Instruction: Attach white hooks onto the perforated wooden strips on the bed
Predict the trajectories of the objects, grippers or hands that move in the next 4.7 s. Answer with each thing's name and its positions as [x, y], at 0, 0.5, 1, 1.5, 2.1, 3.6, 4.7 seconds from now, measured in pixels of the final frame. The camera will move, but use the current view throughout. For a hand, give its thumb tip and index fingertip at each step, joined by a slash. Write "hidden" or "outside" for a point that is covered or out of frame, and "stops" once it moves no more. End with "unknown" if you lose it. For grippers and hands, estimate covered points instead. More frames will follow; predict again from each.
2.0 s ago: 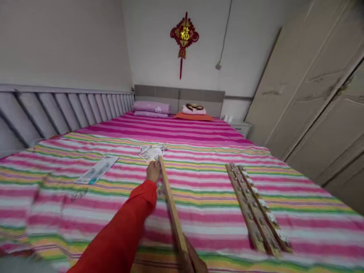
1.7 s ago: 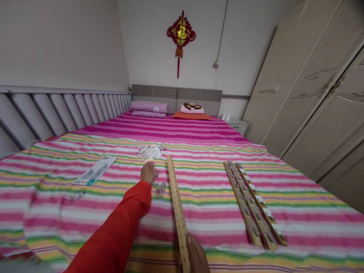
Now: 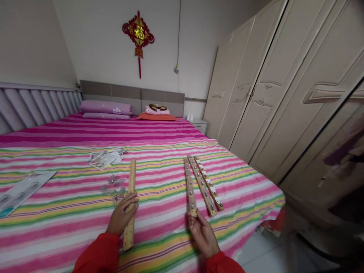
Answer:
perforated wooden strip: [189, 186] [153, 179] [125, 183] [120, 181] [124, 196] [140, 191] [140, 191]
perforated wooden strip: [201, 184] [201, 184] [201, 184] [201, 184] [201, 184] [201, 184] [190, 187]
left hand: [138, 204]/[139, 200] [149, 200]/[141, 190] [119, 188]/[124, 186] [106, 175]/[109, 173] [106, 168]/[109, 175] [145, 204]/[146, 192] [144, 204]/[146, 193]
right hand: [194, 209]/[194, 208] [152, 207]/[152, 203] [119, 209]/[121, 205] [117, 206]/[118, 203] [124, 237]/[125, 224] [145, 221]/[143, 217] [198, 215]/[196, 213]

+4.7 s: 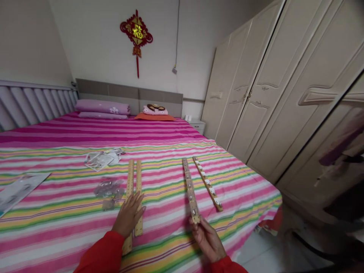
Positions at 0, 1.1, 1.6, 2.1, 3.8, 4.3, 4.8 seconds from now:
perforated wooden strip: [189, 189] [122, 177] [118, 174] [117, 190] hidden [148, 198] [146, 195]
left hand: [143, 207]/[144, 195] [112, 184]/[120, 186] [106, 180]/[110, 185] unknown
right hand: [198, 218]/[196, 216] [114, 206]/[117, 199] [112, 201]/[116, 195] [112, 225]/[117, 213] unknown

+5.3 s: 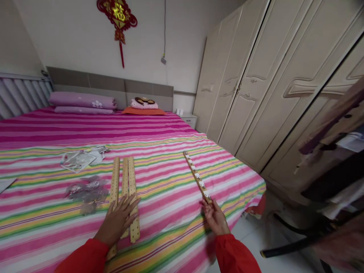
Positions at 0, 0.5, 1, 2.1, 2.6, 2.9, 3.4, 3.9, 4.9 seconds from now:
perforated wooden strip: [197, 177] [185, 180] [123, 178] [102, 186] [96, 195] [103, 201] [108, 206] [139, 190] [141, 192]
left hand: [134, 213]/[140, 200] [135, 213]/[139, 200] [126, 203]/[121, 191] [93, 175]/[101, 180] unknown
right hand: [209, 196]/[207, 198] [192, 204]/[192, 202] [126, 209]/[127, 199] [101, 216]/[108, 203] [106, 228]/[109, 215] [111, 237]/[112, 224] [125, 246]/[125, 234] [149, 221]/[147, 211] [156, 224]/[153, 217]

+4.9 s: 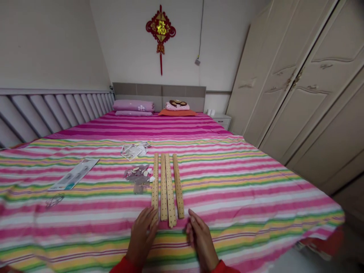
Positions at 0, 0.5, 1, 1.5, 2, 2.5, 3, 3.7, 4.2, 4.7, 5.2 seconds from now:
small white hook: [152, 179] [152, 179] [152, 179] [152, 179] [153, 179] [150, 180] [139, 176] [180, 208] stops
left hand: [157, 222]/[159, 211] [141, 236]/[163, 227] [131, 202]/[138, 225] [150, 185]/[152, 180] [151, 183]/[154, 178] [151, 183]/[152, 175] [143, 178]/[138, 172] [178, 212]/[185, 204] [182, 205]/[177, 196] [183, 203]/[182, 197] [181, 201]/[181, 197]
right hand: [192, 216]/[188, 210] [247, 256]/[211, 239] [213, 196]/[209, 222] [200, 201]/[198, 229] [197, 201]/[196, 226] [190, 203]/[190, 225] [179, 207]/[178, 223] [182, 206]/[184, 205] [183, 205]/[185, 202] [183, 204]/[186, 207] [183, 206]/[185, 208]

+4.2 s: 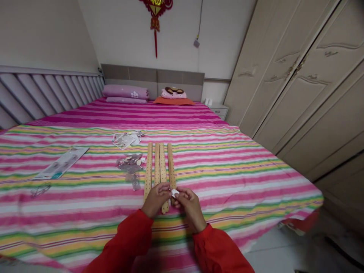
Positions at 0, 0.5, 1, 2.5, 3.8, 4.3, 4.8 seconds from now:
left hand: [174, 193]/[170, 184] [175, 190]/[174, 185] [174, 189]/[174, 185] [171, 196]/[176, 195] [174, 193]/[175, 190] [170, 196]/[172, 192] [171, 197]/[173, 193]

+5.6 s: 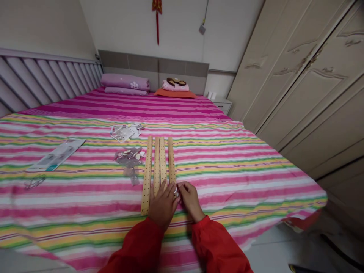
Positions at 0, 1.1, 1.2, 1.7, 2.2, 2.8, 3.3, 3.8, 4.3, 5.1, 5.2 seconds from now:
small white hook: hidden hidden hidden [140, 158] [140, 158] [140, 158] [140, 158] [138, 156] [138, 154] [171, 189] [171, 189]
left hand: [177, 197]/[179, 185] [173, 200]/[174, 184] [173, 200]/[174, 185] [173, 200]/[174, 186] [142, 192]/[144, 186] [130, 186]/[133, 183] [134, 157]/[137, 157] [141, 151]/[135, 155] [138, 155]/[135, 155] [170, 198]/[168, 187] [170, 194]/[168, 190]
right hand: [178, 183]/[178, 188] [180, 192]/[173, 183] [179, 193]/[171, 184] [181, 195]/[171, 184] [181, 199]/[179, 194] [178, 200]/[176, 196] [181, 192]/[179, 190] [183, 188]/[181, 186] [174, 182]/[173, 182] [176, 191]/[176, 192] [175, 192]/[175, 194]

